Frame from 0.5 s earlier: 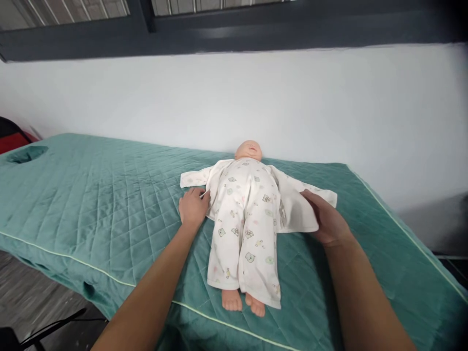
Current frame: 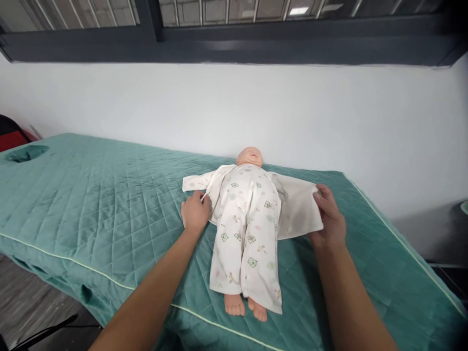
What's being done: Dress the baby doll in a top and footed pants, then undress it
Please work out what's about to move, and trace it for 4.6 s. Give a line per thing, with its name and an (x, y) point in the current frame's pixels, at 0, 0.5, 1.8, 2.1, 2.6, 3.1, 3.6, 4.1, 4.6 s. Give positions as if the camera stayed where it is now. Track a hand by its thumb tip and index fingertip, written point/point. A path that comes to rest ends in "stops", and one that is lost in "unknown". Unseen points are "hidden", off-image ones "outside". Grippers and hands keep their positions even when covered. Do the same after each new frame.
white patterned baby top: (249, 181) (249, 181) (255, 186) (252, 193) (255, 193) (253, 196) stops
left hand: (206, 196)/(205, 197) (206, 195)/(205, 198) (258, 207)/(258, 215) (233, 167)/(233, 169) (251, 151)/(254, 152) (253, 164)/(254, 167) (253, 162)/(251, 164) (251, 169)/(253, 160) (249, 168)/(256, 167)
right hand: (312, 193)/(317, 187) (293, 196)/(292, 191) (262, 166)/(259, 171) (260, 168)/(255, 170) (261, 169)/(256, 164) (259, 168)/(254, 166) (256, 170)/(253, 166) (255, 172)/(253, 168) (259, 166)/(256, 170)

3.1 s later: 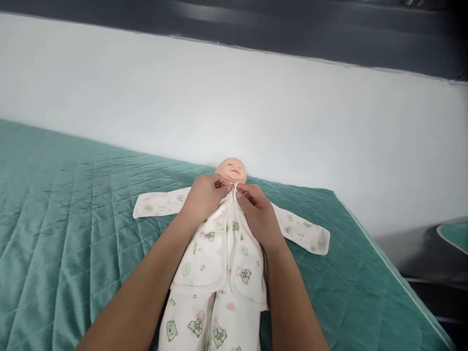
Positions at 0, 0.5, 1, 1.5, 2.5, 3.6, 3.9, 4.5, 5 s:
left hand: (231, 185)/(232, 188) (231, 183)/(229, 184) (228, 191)/(232, 178) (225, 191)/(235, 188) (217, 189)/(230, 191) (226, 208)/(227, 210) (227, 208)/(226, 212) (225, 208)/(226, 212) (225, 208)/(227, 217)
right hand: (239, 191)/(232, 187) (234, 194)/(231, 187) (233, 197)/(232, 189) (239, 190)/(235, 194) (235, 196)/(228, 192) (235, 220)/(238, 221) (238, 210)/(237, 213) (228, 213)/(230, 210) (224, 219)/(229, 211)

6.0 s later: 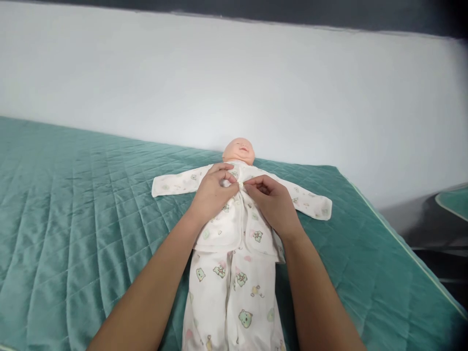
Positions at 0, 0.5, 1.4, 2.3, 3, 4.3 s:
left hand: (235, 185)/(237, 187) (236, 184)/(242, 176) (241, 178)/(245, 164) (246, 208)/(243, 209) (248, 204)/(242, 208) (247, 203)/(248, 197)
right hand: (246, 185)/(246, 187) (246, 189)/(246, 192) (246, 181)/(241, 169) (246, 214)/(260, 218) (251, 198)/(250, 211) (249, 198)/(247, 204)

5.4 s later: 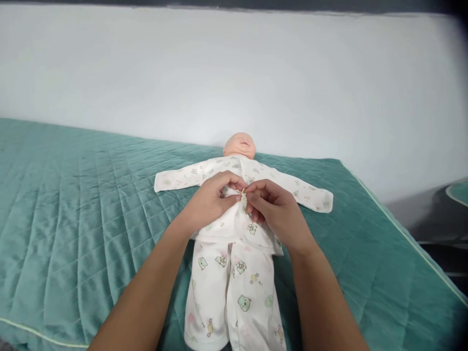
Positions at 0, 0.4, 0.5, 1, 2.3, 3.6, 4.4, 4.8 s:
left hand: (238, 197)/(246, 189) (234, 186)/(247, 184) (232, 186)/(247, 188) (232, 182)/(248, 172) (241, 171)/(250, 157) (240, 170)/(245, 157) stops
right hand: (247, 191)/(247, 195) (265, 181)/(264, 182) (268, 181)/(268, 178) (250, 188)/(248, 175) (246, 179)/(243, 164) (251, 171)/(249, 164) (248, 173)/(241, 162) (249, 173)/(247, 162)

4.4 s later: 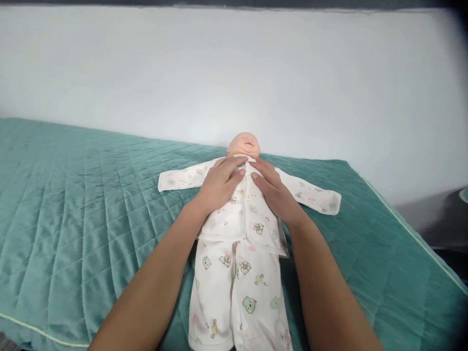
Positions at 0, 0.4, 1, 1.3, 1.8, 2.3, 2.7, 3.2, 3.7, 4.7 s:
white patterned baby pants: (238, 291) (238, 291) (238, 291) (238, 291) (238, 291) (238, 291) (238, 291) (238, 291) (232, 282) (235, 277)
left hand: (244, 170)/(252, 159) (244, 171)/(251, 160) (206, 177)/(213, 168) (178, 188)/(173, 170) (163, 186)/(163, 168) (164, 188)/(159, 174) (180, 236)/(182, 215) (193, 348)/(197, 328) outside outside
right hand: (253, 173)/(247, 162) (255, 173)/(252, 162) (276, 178)/(275, 167) (303, 199)/(313, 188) (314, 207)/(327, 199) (314, 208)/(324, 200) (312, 226)/(326, 213) outside outside/(227, 349) outside/(274, 348)

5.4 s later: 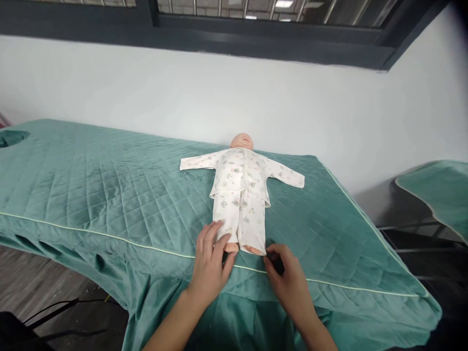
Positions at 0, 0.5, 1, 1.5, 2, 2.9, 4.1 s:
left hand: (231, 249)/(233, 237) (209, 224)/(207, 217) (225, 166)/(227, 170) (224, 167)/(222, 167) (220, 188)/(221, 183) (190, 169)/(186, 158) (184, 168)/(186, 159)
right hand: (267, 256)/(265, 253) (283, 225)/(284, 221) (261, 170)/(258, 171) (262, 168)/(259, 168) (263, 189)/(266, 178) (297, 181)/(299, 176) (296, 180)/(303, 175)

